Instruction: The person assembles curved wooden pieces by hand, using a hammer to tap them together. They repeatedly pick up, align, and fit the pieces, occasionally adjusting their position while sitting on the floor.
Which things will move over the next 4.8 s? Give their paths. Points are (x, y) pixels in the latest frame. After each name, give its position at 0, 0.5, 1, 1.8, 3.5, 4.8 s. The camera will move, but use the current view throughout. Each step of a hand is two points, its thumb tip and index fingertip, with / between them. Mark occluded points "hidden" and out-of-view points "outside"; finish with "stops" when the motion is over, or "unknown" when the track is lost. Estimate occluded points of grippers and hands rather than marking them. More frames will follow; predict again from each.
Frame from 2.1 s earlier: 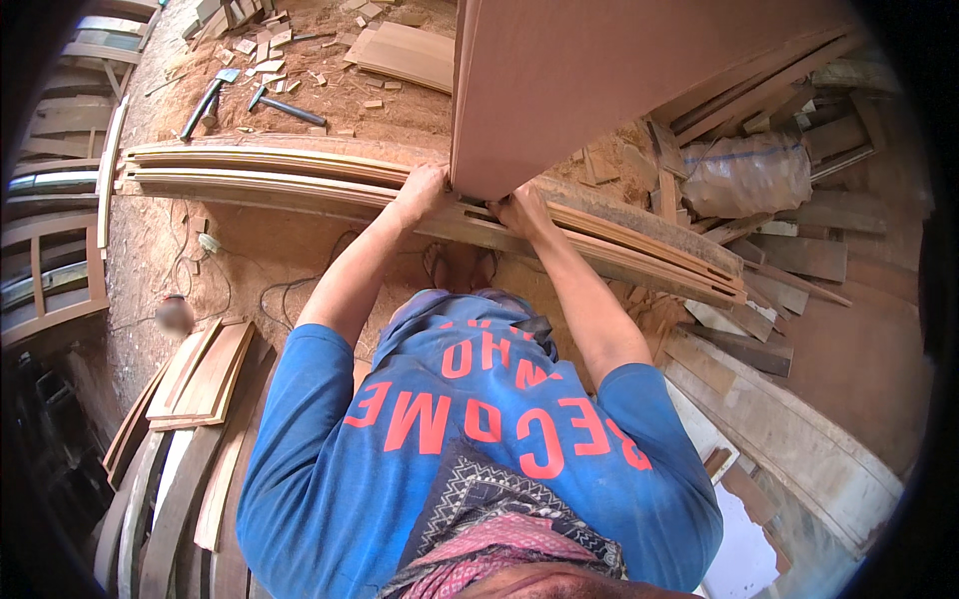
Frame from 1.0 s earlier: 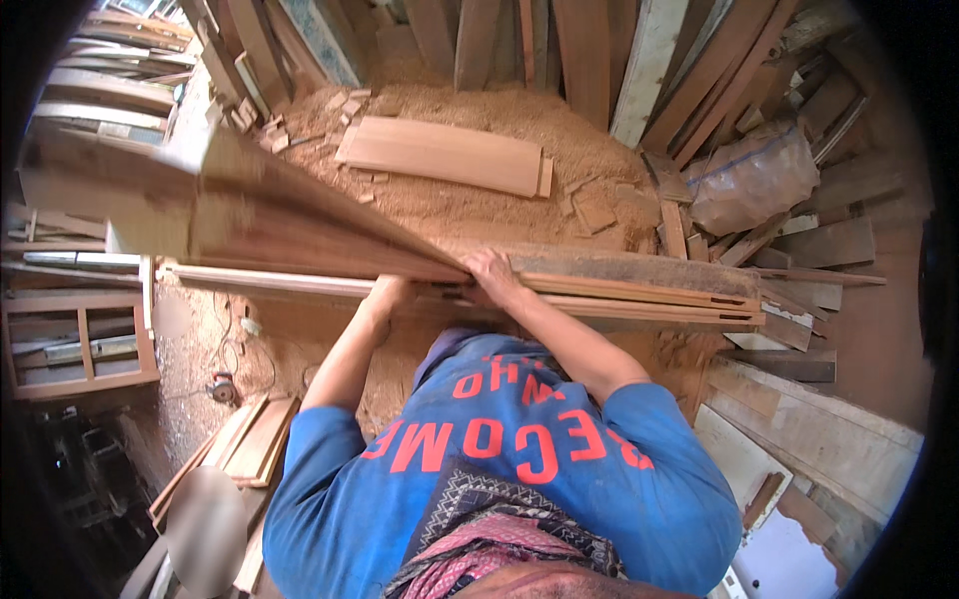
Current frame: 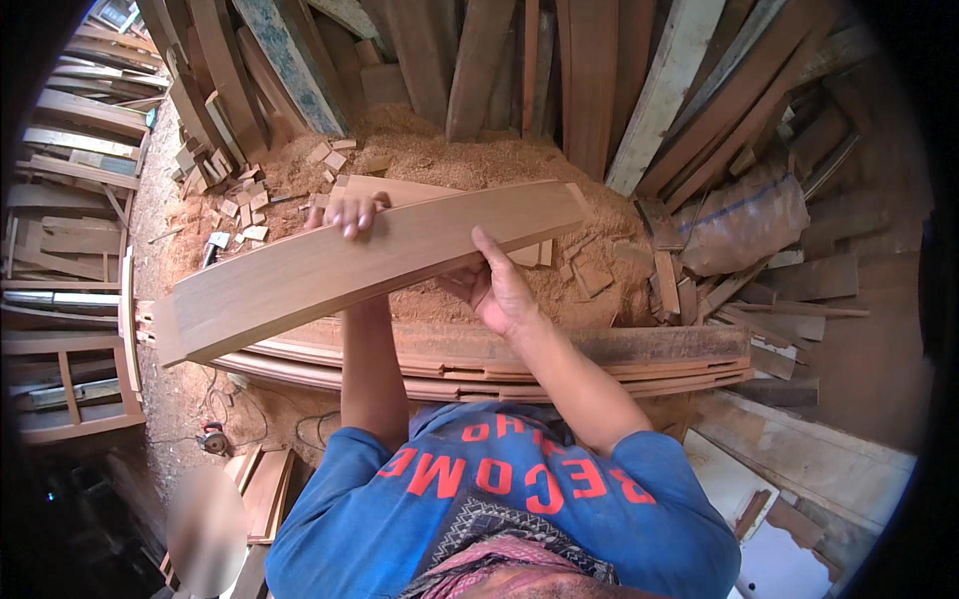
narrow wooden plank with tenon ends: (382, 262) (559, 56) (523, 78) (510, 119) stops
wide wooden panel with tenon ends: (412, 192) (412, 192) (412, 192) (433, 216) (825, 335) (838, 483)
left hand: (319, 209)/(337, 219) (421, 300)/(426, 296) (400, 247)/(398, 254) (415, 231)/(419, 233) (591, 437)/(582, 413) (805, 452)/(813, 418)
right hand: (484, 227)/(462, 227) (553, 77)/(563, 70) (531, 86)/(545, 82) (530, 261)/(518, 276) (890, 349)/(893, 336) (887, 469)/(877, 476)

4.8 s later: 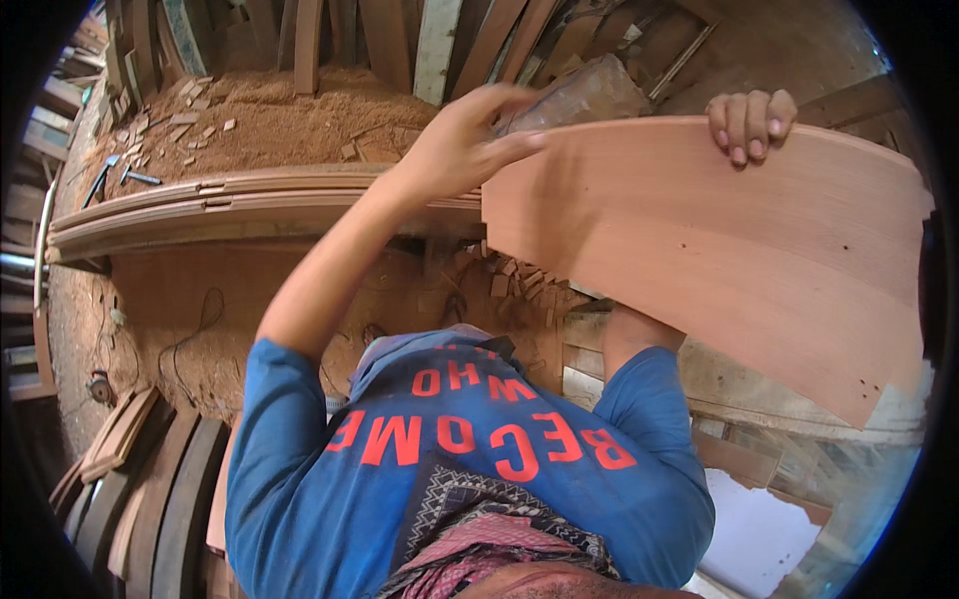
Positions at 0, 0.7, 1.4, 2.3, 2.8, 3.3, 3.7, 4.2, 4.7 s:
wide wooden panel with tenon ends: (719, 240) (659, 98) (580, 89) (544, 106) stops
long grooved wooden rail with mortises: (225, 205) (225, 205) (225, 205) (225, 205) (295, 223) (301, 220) stops
left hand: (541, 137)/(532, 96) (641, 70)/(601, 48) (559, 93)/(526, 79) (449, 189)/(450, 166) (438, 191)/(435, 181) (450, 190)/(448, 173) (461, 192)/(455, 181) stops
right hand: (800, 133)/(780, 138) (763, 105)/(739, 79) (652, 57)/(641, 53) (624, 76)/(620, 67) (627, 69)/(613, 79) (627, 61)/(619, 51) stops

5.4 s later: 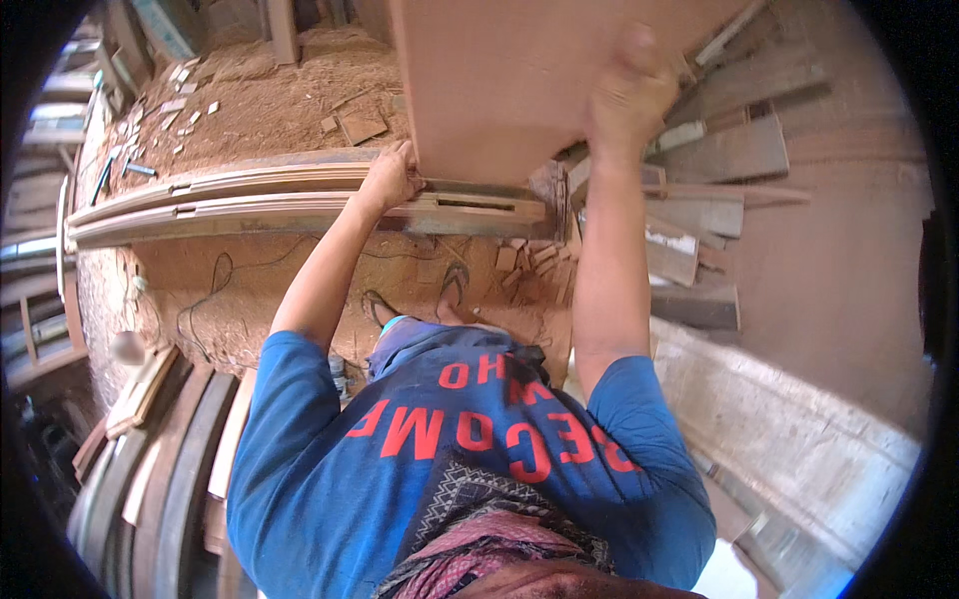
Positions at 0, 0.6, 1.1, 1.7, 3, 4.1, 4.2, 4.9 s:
wide wooden panel with tenon ends: (509, 82) (759, 181) (638, 111) (581, 101) (605, 123) (553, 138) (531, 138) (521, 135)
left hand: (425, 166)/(416, 147) (606, 126)/(628, 113) outside (484, 52)/(499, 31) (513, 147)/(499, 107) (457, 203)/(454, 175) (454, 206)/(449, 179) (450, 213)/(445, 196)
right hand: (627, 33)/(624, 37) (852, 205)/(839, 155) (824, 331)/(811, 286) (581, 164)/(607, 124) (678, 169)/(679, 112) (761, 111)/(686, 100) (712, 58)/(662, 80) (710, 58)/(687, 25)

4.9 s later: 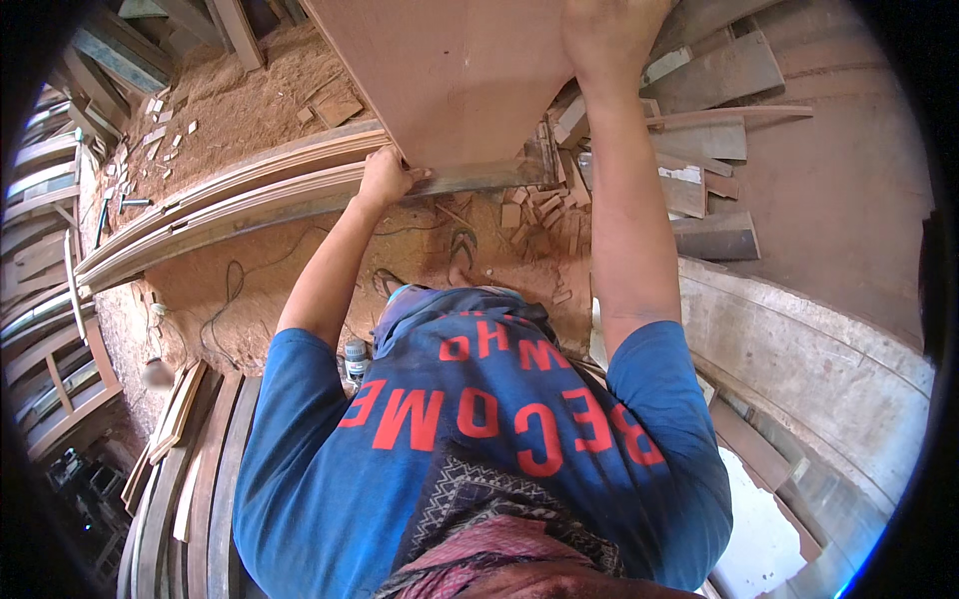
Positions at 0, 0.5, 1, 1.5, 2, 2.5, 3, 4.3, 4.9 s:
wide wooden panel with tenon ends: (465, 75) (467, 62) (465, 58) (467, 53) (491, 37) (500, 22) (455, 33) (582, 57) (540, 89)
long grooved wooden rail with mortises: (270, 201) (267, 200) (266, 199) (265, 196) (251, 204) (245, 207) (249, 208) (254, 209) (228, 209)
left hand: (428, 174)/(420, 158) (428, 174)/(421, 159) (427, 176)/(422, 161) (423, 178)/(423, 162) (377, 170)/(393, 135) (408, 94)/(392, 57) (392, 103)/(374, 71) (435, 179)/(436, 160) (314, 199)/(312, 166)
right hand: outside (545, 84)/(549, 40) (504, 168)/(506, 138) (509, 169)/(507, 149) (507, 169)/(505, 147) (505, 162)/(507, 141) (498, 168)/(499, 150) (793, 115)/(743, 65) (752, 109)/(719, 91)

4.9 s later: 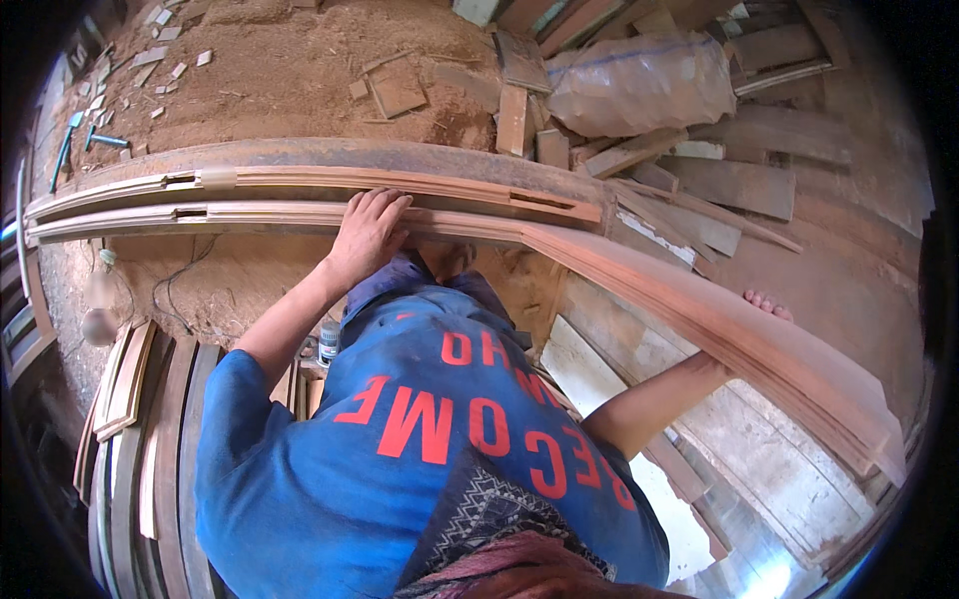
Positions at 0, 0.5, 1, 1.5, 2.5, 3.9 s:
wide wooden panel with tenon ends: (719, 322) (710, 283) (705, 247) (707, 246) (622, 256) (579, 249)
long grooved wooden rail with mortises: (277, 216) (211, 215) (218, 209) (216, 207) (157, 209) (241, 180)
left hand: (401, 233)/(411, 197) (250, 176)/(209, 211) (230, 187)/(218, 214) (224, 193)/(219, 211) (150, 197)/(151, 210) (158, 307)/(145, 299)
right hand: (783, 333)/(775, 318) (774, 312)/(775, 282) (655, 241)/(641, 230) (647, 232)/(623, 220) (551, 215)/(532, 201) (244, 240)/(255, 236)

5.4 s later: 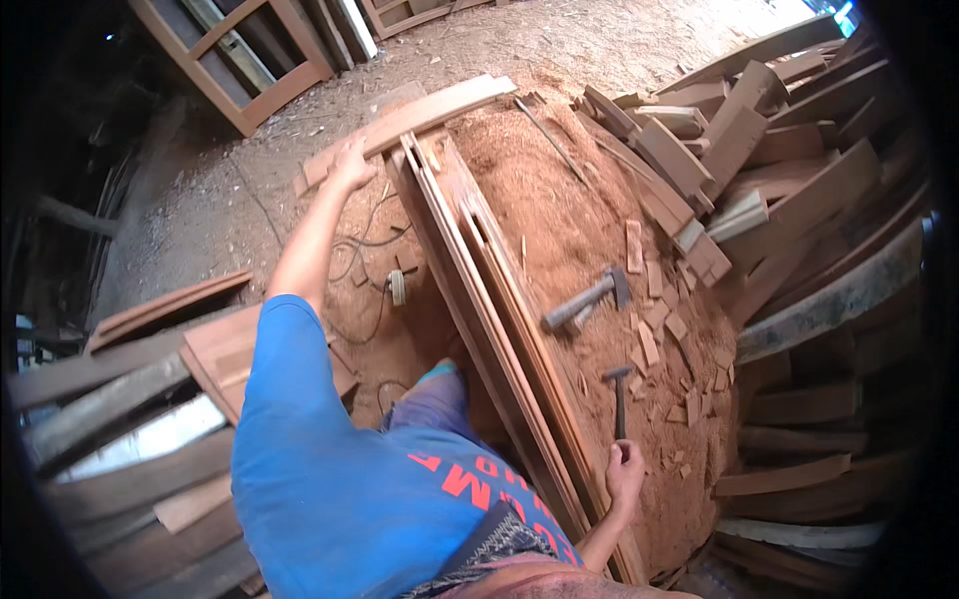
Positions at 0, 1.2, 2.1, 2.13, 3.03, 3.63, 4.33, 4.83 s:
slim grooved wooden crosspiece: (405, 123) (353, 76) (362, 57) (362, 56) (397, 57) (402, 51) (403, 42) (404, 43)
long grooved wooden rail with mortises: (502, 359) (502, 359) (502, 359) (502, 359) (522, 374) (530, 398) (531, 406) (552, 458)
left hand: (371, 169)/(362, 139) (337, 131)/(347, 116) (394, 92)/(360, 58) (395, 93)/(362, 60) (420, 123)/(390, 74) (426, 126)/(390, 68) (423, 110)/(376, 48) (446, 91)/(404, 27)
right hand: (616, 449)/(619, 446) (564, 375)/(572, 378) (576, 394)/(583, 396) (576, 393)/(583, 394) (579, 382)/(585, 381) (556, 405)/(583, 401) (538, 409)/(572, 401) (535, 408)/(566, 402)

